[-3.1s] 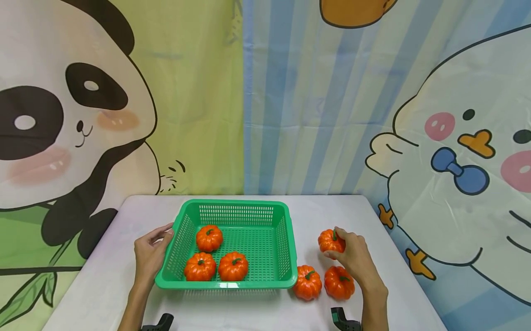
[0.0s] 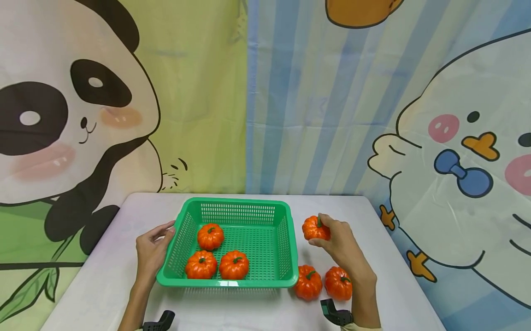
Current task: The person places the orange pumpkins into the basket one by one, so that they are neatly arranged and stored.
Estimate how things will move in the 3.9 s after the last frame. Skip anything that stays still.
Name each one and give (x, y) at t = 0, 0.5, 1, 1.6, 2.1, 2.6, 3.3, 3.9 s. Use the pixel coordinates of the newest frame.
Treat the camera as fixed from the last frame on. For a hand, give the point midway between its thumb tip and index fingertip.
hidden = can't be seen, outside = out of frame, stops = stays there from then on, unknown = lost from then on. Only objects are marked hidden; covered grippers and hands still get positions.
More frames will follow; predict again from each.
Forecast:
small orange pumpkin: (315, 230) (306, 228) (297, 226) (282, 228) (275, 228) (268, 227) (255, 227) (245, 229)
right hand: (311, 229) (301, 227) (291, 228) (275, 230) (267, 231) (261, 234) (248, 234) (240, 238)

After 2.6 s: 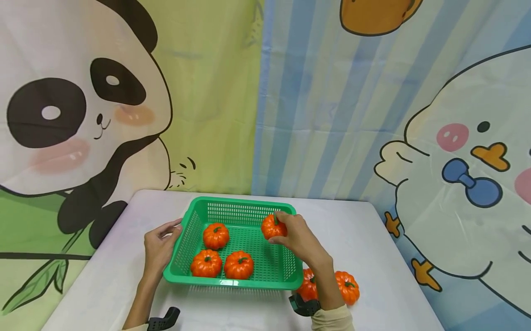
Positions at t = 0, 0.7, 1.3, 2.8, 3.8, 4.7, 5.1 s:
small orange pumpkin: (274, 228) (261, 228) (251, 229) (244, 235) (245, 237) stops
right hand: (267, 235) (255, 235) (246, 238) (239, 237) (239, 240) (244, 234) (252, 231)

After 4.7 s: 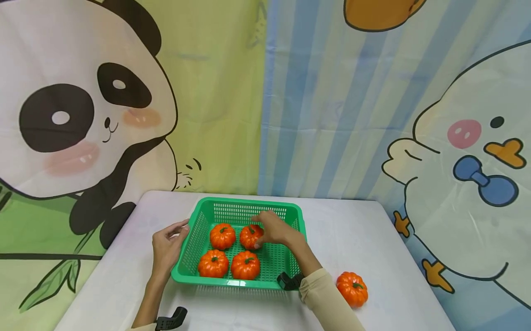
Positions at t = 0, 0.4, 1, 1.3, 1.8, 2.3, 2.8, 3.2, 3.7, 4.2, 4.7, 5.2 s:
small orange pumpkin: (318, 286) (318, 286) (318, 286) (318, 286) (318, 286) (318, 286) (318, 286) (318, 286) (320, 287) (321, 281) (325, 271) (330, 263)
right hand: (249, 234) (258, 231) (282, 227) (292, 228) (310, 235) (316, 256) (316, 274) (314, 282) (315, 286) (317, 281) (320, 274) (325, 264)

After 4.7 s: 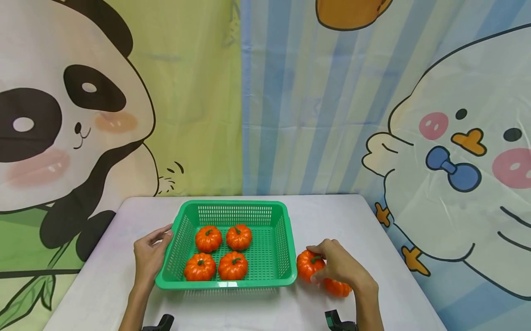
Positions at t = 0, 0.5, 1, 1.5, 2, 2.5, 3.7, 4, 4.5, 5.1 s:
small orange pumpkin: (311, 266) (315, 257) (313, 249) (301, 243) (285, 243) (274, 251) (263, 263) stops
right hand: (307, 268) (311, 259) (308, 249) (296, 244) (280, 246) (268, 254) (260, 271) (262, 273) stops

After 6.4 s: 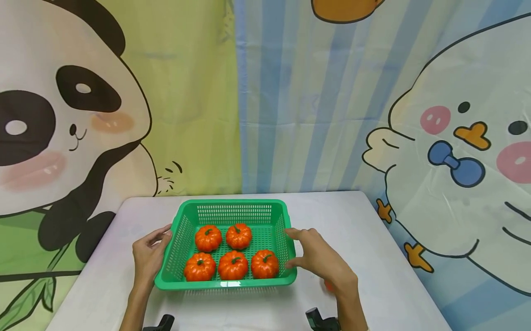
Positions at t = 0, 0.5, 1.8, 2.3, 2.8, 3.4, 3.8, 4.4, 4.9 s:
small orange pumpkin: (329, 285) (329, 285) (340, 277) (338, 275) (334, 263) (331, 258) (327, 251) (316, 239) (303, 233)
right hand: (284, 252) (307, 255) (336, 280) (336, 277) (332, 267) (328, 262) (325, 255) (315, 242) (303, 237)

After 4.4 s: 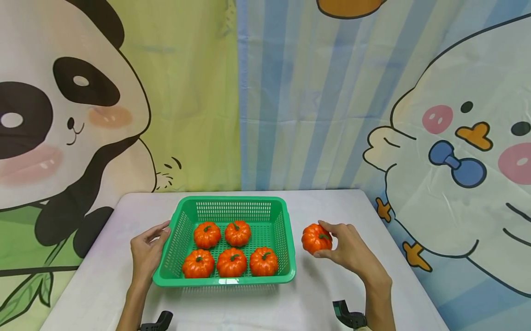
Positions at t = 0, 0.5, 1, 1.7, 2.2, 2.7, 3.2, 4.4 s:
small orange pumpkin: (317, 240) (305, 234) (292, 228) (275, 229) (268, 229) (264, 231) (264, 232) (262, 234)
right hand: (315, 240) (302, 235) (288, 230) (270, 230) (262, 233) (260, 236) (261, 239) (261, 242)

